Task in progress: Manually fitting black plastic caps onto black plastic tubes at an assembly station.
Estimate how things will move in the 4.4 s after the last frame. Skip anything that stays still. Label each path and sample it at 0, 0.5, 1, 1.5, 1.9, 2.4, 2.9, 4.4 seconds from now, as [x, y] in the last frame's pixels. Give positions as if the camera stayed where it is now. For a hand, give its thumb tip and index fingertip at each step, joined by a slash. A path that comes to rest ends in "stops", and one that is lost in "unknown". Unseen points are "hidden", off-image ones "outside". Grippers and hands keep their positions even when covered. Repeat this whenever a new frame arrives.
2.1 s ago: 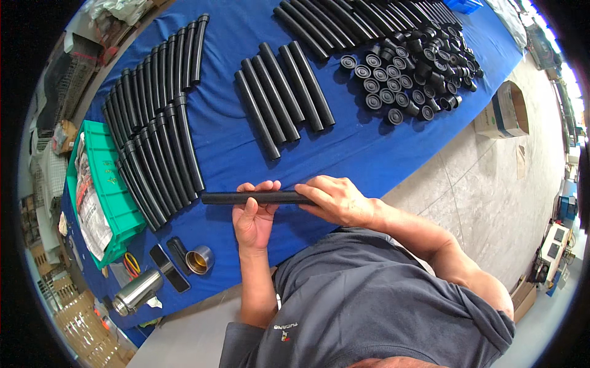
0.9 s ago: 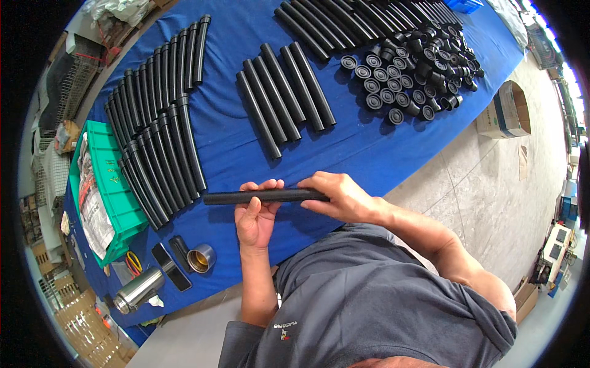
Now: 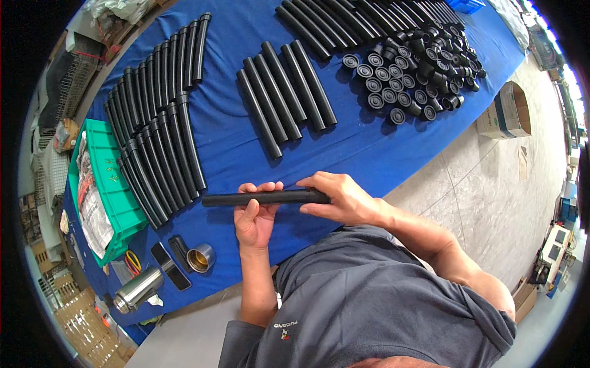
right hand: [305, 210]/[301, 185] [309, 207]/[307, 188] [305, 204]/[305, 188] [308, 215]/[305, 198] [306, 203]/[305, 182] [308, 202]/[307, 185] [307, 201]/[305, 178] [307, 205]/[303, 191]

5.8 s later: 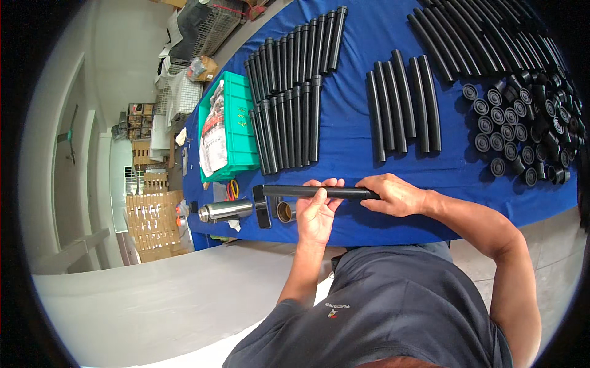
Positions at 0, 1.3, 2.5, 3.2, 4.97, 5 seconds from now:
left hand: [320, 190]/[319, 183] [321, 193]/[318, 184] [317, 192]/[318, 182] [320, 195]/[318, 185] [332, 207]/[334, 185] [336, 208]/[342, 188]
right hand: [367, 205]/[362, 192] [360, 207]/[361, 200] [358, 200]/[357, 195] [359, 199]/[360, 195] [362, 207]/[364, 207] [362, 207]/[363, 208]

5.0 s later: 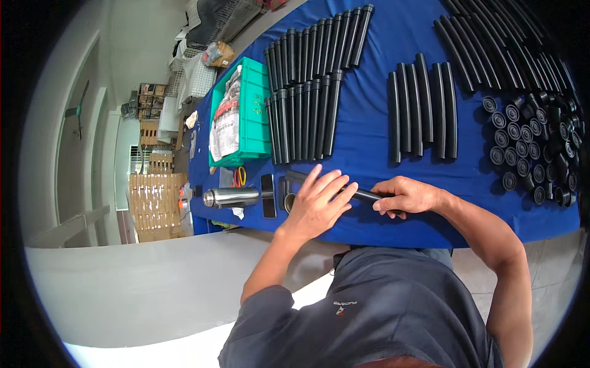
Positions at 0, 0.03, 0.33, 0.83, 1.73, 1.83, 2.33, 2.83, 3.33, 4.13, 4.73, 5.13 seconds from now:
black plastic tube with end cap: [339, 188] [340, 188] [339, 189] [281, 128] [282, 125] [281, 126] hidden hidden hidden hidden hidden hidden
black plastic cap: [490, 105] [490, 105] [490, 105] [490, 105] [490, 105] [490, 105] [490, 105] [490, 107] [471, 97] [357, 120] stops
black plastic tube: [395, 117] [395, 117] [395, 117] [395, 117] [395, 117] [395, 117] [395, 117] [395, 117] [395, 117] [395, 117] [388, 115] [382, 111]
left hand: [342, 203]/[347, 181] [346, 204]/[355, 185] [343, 200]/[354, 188] [286, 123]/[276, 121] [294, 117]/[281, 111] [294, 119]/[280, 110] [332, 104]/[318, 96] [473, 121]/[489, 98] [464, 106]/[474, 82] [355, 129]/[344, 114] [390, 160]/[375, 135] [383, 138]/[375, 111]
right hand: [373, 205]/[374, 207] [373, 206]/[373, 207] [373, 208]/[373, 208] [376, 190]/[364, 188] [372, 197]/[365, 197] [372, 198]/[364, 198] [368, 217]/[362, 209] [368, 220]/[363, 211] [370, 221]/[362, 212] [373, 221]/[368, 215] [376, 224]/[374, 220] [377, 220]/[374, 219]

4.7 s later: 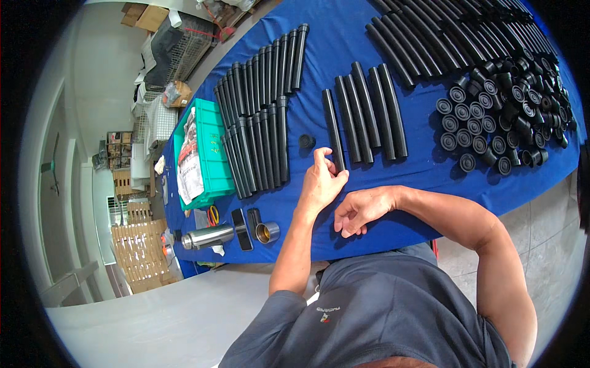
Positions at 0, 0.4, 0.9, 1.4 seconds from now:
black plastic tube: [334, 131] [326, 129] [329, 220] [355, 201]
left hand: [346, 172]/[327, 151] [334, 154]/[321, 130] [361, 251]/[338, 218] [356, 211]/[344, 188]
right hand: [344, 237]/[342, 233] [344, 233]/[342, 233] [330, 204]/[315, 185] [337, 227]/[326, 219]

